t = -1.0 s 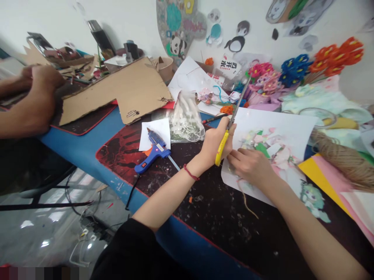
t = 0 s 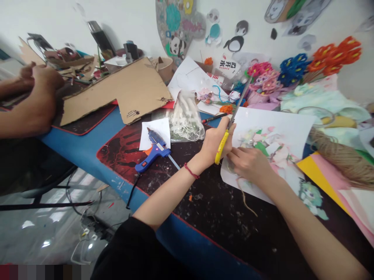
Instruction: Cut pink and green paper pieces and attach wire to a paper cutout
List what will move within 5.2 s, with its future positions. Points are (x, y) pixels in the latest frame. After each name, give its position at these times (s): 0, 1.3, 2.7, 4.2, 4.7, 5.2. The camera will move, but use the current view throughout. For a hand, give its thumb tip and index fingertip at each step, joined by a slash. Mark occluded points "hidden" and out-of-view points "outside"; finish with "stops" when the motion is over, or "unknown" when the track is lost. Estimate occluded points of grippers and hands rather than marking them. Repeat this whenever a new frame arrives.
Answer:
scissors with yellow and red handles: (230, 125) (233, 129) (228, 124) (230, 124) (230, 125) (212, 114)
left hand: (235, 126)/(232, 128) (240, 128)/(235, 131) (234, 123)/(232, 127) (236, 125)/(233, 131) (237, 124)/(234, 128) (222, 110)/(221, 118)
right hand: (235, 156)/(231, 159) (236, 157)/(232, 159) (237, 157)/(229, 157) (236, 157)/(228, 158) (234, 156)/(227, 156) (263, 159)/(252, 159)

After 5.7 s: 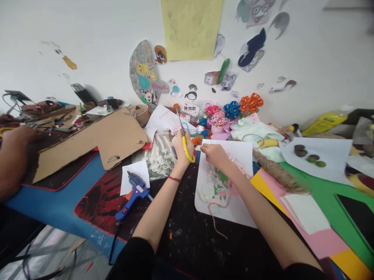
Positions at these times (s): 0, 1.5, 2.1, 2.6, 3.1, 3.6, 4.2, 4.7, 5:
scissors with yellow and red handles: (184, 134) (191, 130) (193, 130) (195, 131) (197, 131) (198, 132) (195, 131) (197, 131) (197, 132)
left hand: (188, 131)/(189, 136) (194, 127)/(194, 131) (197, 128)/(196, 132) (198, 129)/(197, 132) stops

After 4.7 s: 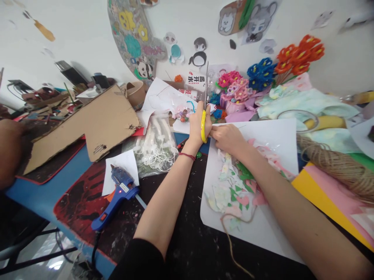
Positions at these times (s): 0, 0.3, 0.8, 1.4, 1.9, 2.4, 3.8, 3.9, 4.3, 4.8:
scissors with yellow and red handles: (205, 109) (205, 109) (204, 109) (199, 109) (204, 108) (209, 109) (178, 98) (176, 93) (189, 151) (181, 157)
thin pale wire: hidden hidden hidden hidden hidden hidden (214, 114) (220, 107) hidden (280, 163)
left hand: (209, 106)/(208, 111) (210, 106)/(208, 111) (209, 107)/(208, 111) (206, 106)/(205, 111) (209, 106)/(208, 110) (214, 106)/(213, 109) (185, 91)/(191, 94) (183, 86)/(188, 90) (189, 152)/(186, 150) (291, 168)/(295, 154)
right hand: (216, 138)/(211, 136) (216, 138)/(211, 136) (217, 138)/(212, 136) (217, 137)/(212, 136) (216, 137)/(211, 136) (217, 137)/(212, 137) (222, 111)/(220, 119) (233, 102)/(228, 114) unknown

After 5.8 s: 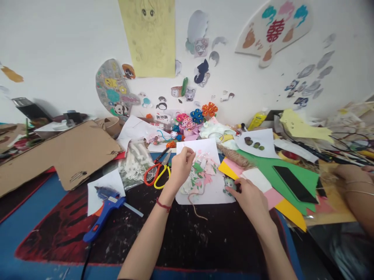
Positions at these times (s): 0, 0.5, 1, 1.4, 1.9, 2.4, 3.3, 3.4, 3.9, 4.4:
short piece of twine: (193, 205) (193, 205) (193, 205) (192, 206) (235, 172) (253, 169) hidden hidden hidden hidden
green cartoon character paper cutout: (229, 189) (228, 191) (215, 192) (219, 192) (224, 192) stops
thin pale wire: (192, 152) (180, 147) (180, 147) (182, 149) (208, 159) (216, 170) (229, 178) stops
left hand: (194, 155)/(194, 155) (183, 149)/(184, 149) (182, 150)/(182, 147) (182, 146)/(185, 144) (211, 161)/(210, 164) (220, 174)/(222, 179) (222, 179)/(224, 183) (221, 179)/(224, 183) (221, 178)/(224, 183) (218, 178)/(224, 182)
right hand: (230, 186)/(236, 186) (227, 187)/(233, 187) (213, 192)/(205, 188) (204, 192)/(203, 197) (244, 178)/(246, 177) (239, 174)/(238, 175) (226, 180)/(225, 180) stops

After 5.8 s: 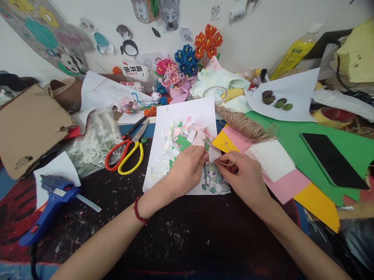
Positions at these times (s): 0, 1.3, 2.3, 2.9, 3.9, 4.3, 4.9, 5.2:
green cartoon character paper cutout: (214, 179) (195, 181) (153, 165) (151, 164) (137, 174) (139, 172) (137, 167) (143, 160)
thin pale wire: (222, 163) (221, 168) (184, 163) (139, 123) (139, 127) (97, 116) (75, 188) (60, 239)
left hand: (205, 155)/(207, 163) (207, 164)/(200, 163) (152, 150)/(151, 161) (145, 154)/(142, 163) (133, 156)/(140, 163) (93, 146)/(125, 154) (126, 175)/(119, 169) (125, 177)/(121, 174)
right hand: (219, 163)/(218, 166) (213, 169)/(212, 165) (171, 156)/(174, 150) (173, 167)/(180, 152) (146, 163)/(151, 166) (150, 162)/(155, 164) (154, 163)/(152, 166) (153, 164)/(152, 167)

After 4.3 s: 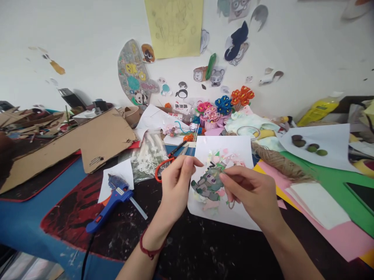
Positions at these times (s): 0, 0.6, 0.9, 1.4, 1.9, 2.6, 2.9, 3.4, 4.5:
green cartoon character paper cutout: (209, 184) (215, 179) (215, 175) (215, 174) (214, 173) (213, 178) stops
thin pale wire: (195, 140) (187, 183) (181, 216) (183, 216) (198, 233) (208, 238) (208, 239) (208, 239) (199, 231)
left hand: (191, 158)/(202, 168) (210, 183)/(217, 176) (215, 184)/(222, 180) (213, 183)/(220, 180) (210, 193)/(223, 183) (215, 206)/(227, 192) (214, 206)/(226, 192) (217, 210)/(225, 195) (216, 190)/(221, 186)
right hand: (221, 177)/(222, 180) (224, 179)/(221, 181) (224, 179)/(223, 181) (224, 179)/(224, 181) (225, 180)/(224, 183) (227, 183)/(226, 183) (227, 183)/(227, 184) (228, 183)/(227, 183) (222, 183)/(221, 184)

